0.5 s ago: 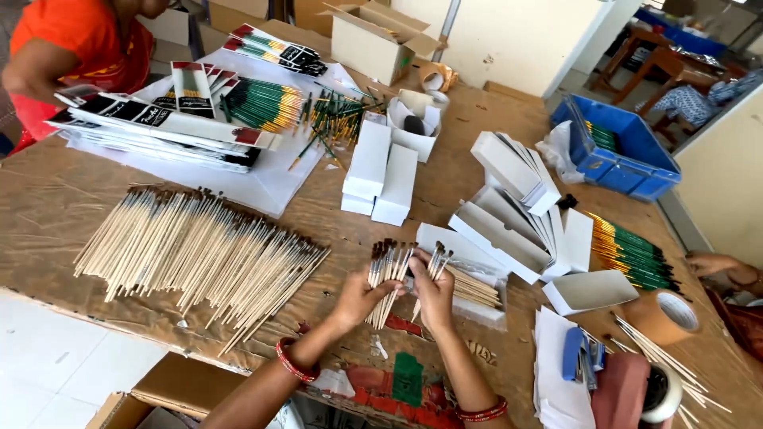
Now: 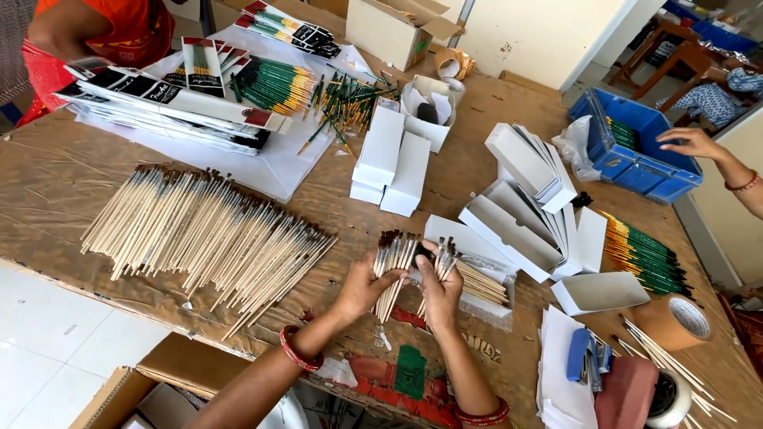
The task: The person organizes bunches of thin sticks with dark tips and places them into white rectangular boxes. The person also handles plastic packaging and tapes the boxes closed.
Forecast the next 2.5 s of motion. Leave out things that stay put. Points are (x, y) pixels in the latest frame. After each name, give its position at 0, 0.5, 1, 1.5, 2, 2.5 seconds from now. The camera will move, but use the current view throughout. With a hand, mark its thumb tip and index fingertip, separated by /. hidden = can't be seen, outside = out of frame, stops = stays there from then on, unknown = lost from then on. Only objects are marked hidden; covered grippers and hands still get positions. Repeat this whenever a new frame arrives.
right hand: (422, 261)/(423, 248) (417, 266)/(416, 256) (417, 265)/(420, 251) (425, 262)/(421, 254) (426, 260)/(422, 251) (412, 262)/(410, 257)

